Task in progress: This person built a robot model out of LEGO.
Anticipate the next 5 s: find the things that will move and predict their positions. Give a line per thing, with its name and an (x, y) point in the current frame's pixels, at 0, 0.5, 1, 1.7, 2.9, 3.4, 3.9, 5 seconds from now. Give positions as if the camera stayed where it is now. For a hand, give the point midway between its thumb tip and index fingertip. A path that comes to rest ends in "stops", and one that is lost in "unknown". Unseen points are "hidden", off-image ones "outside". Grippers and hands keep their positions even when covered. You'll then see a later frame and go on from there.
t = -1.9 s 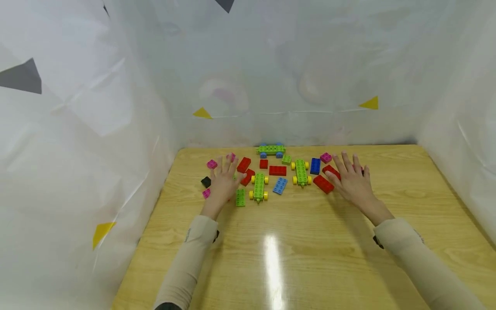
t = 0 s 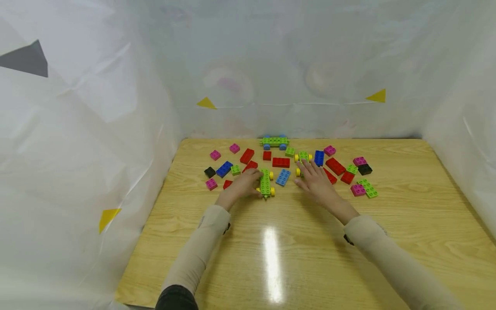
green LEGO car base with yellow wheels: (266, 183) (268, 188) (270, 192) (273, 198) (281, 204) (286, 204) stops
left hand: (266, 184) (268, 189) (270, 193) (273, 199) (281, 204) (286, 204) (284, 203) (231, 184)
right hand: (298, 171) (285, 178) (277, 187) (276, 195) (286, 202) (291, 202) stops

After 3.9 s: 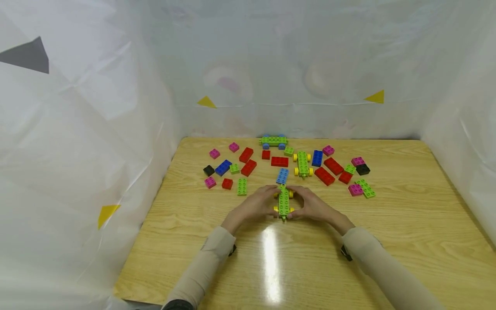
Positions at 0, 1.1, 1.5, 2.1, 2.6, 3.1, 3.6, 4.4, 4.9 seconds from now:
pink square LEGO brick: (210, 183) (210, 183) (210, 183) (211, 182) (210, 183) (221, 179) (238, 179) (259, 183) (269, 185)
left hand: (282, 202) (229, 182) (210, 181) (212, 184) (213, 184) (223, 181) (240, 180) (263, 184) (274, 185)

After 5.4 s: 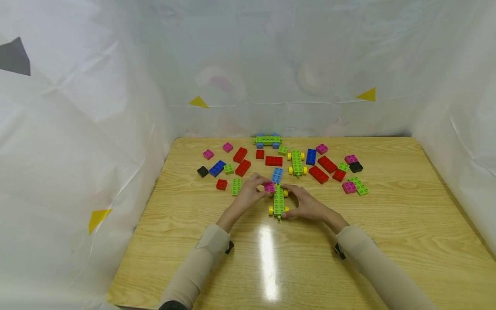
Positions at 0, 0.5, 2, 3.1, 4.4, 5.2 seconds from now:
pink square LEGO brick: (269, 188) (276, 191) stops
left hand: (273, 188) (279, 191) stops

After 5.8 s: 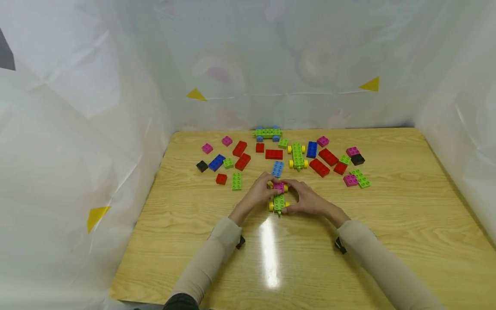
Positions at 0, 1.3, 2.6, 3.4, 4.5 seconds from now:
lime green rectangular LEGO plate: (237, 181) hidden (236, 181) (244, 184) (279, 192)
left hand: (283, 188) (257, 178) (239, 183) (247, 184) (283, 193)

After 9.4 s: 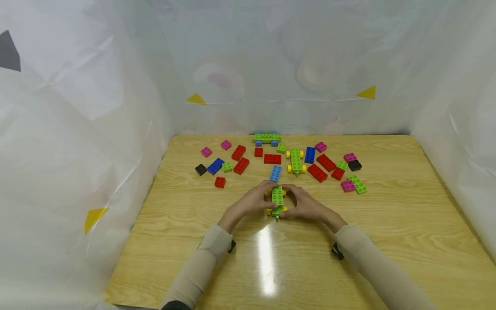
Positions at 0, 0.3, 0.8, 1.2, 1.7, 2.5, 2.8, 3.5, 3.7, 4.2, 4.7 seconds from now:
red square LEGO brick: (220, 183) (220, 183) (220, 183) (220, 183) (220, 183) (222, 186) (225, 187) (234, 184) (246, 181) (271, 186) (276, 187)
left hand: (282, 195) (282, 195) (260, 182) (231, 177) (222, 180) (224, 187) (227, 188) (239, 184) (250, 182) (276, 185) (280, 187)

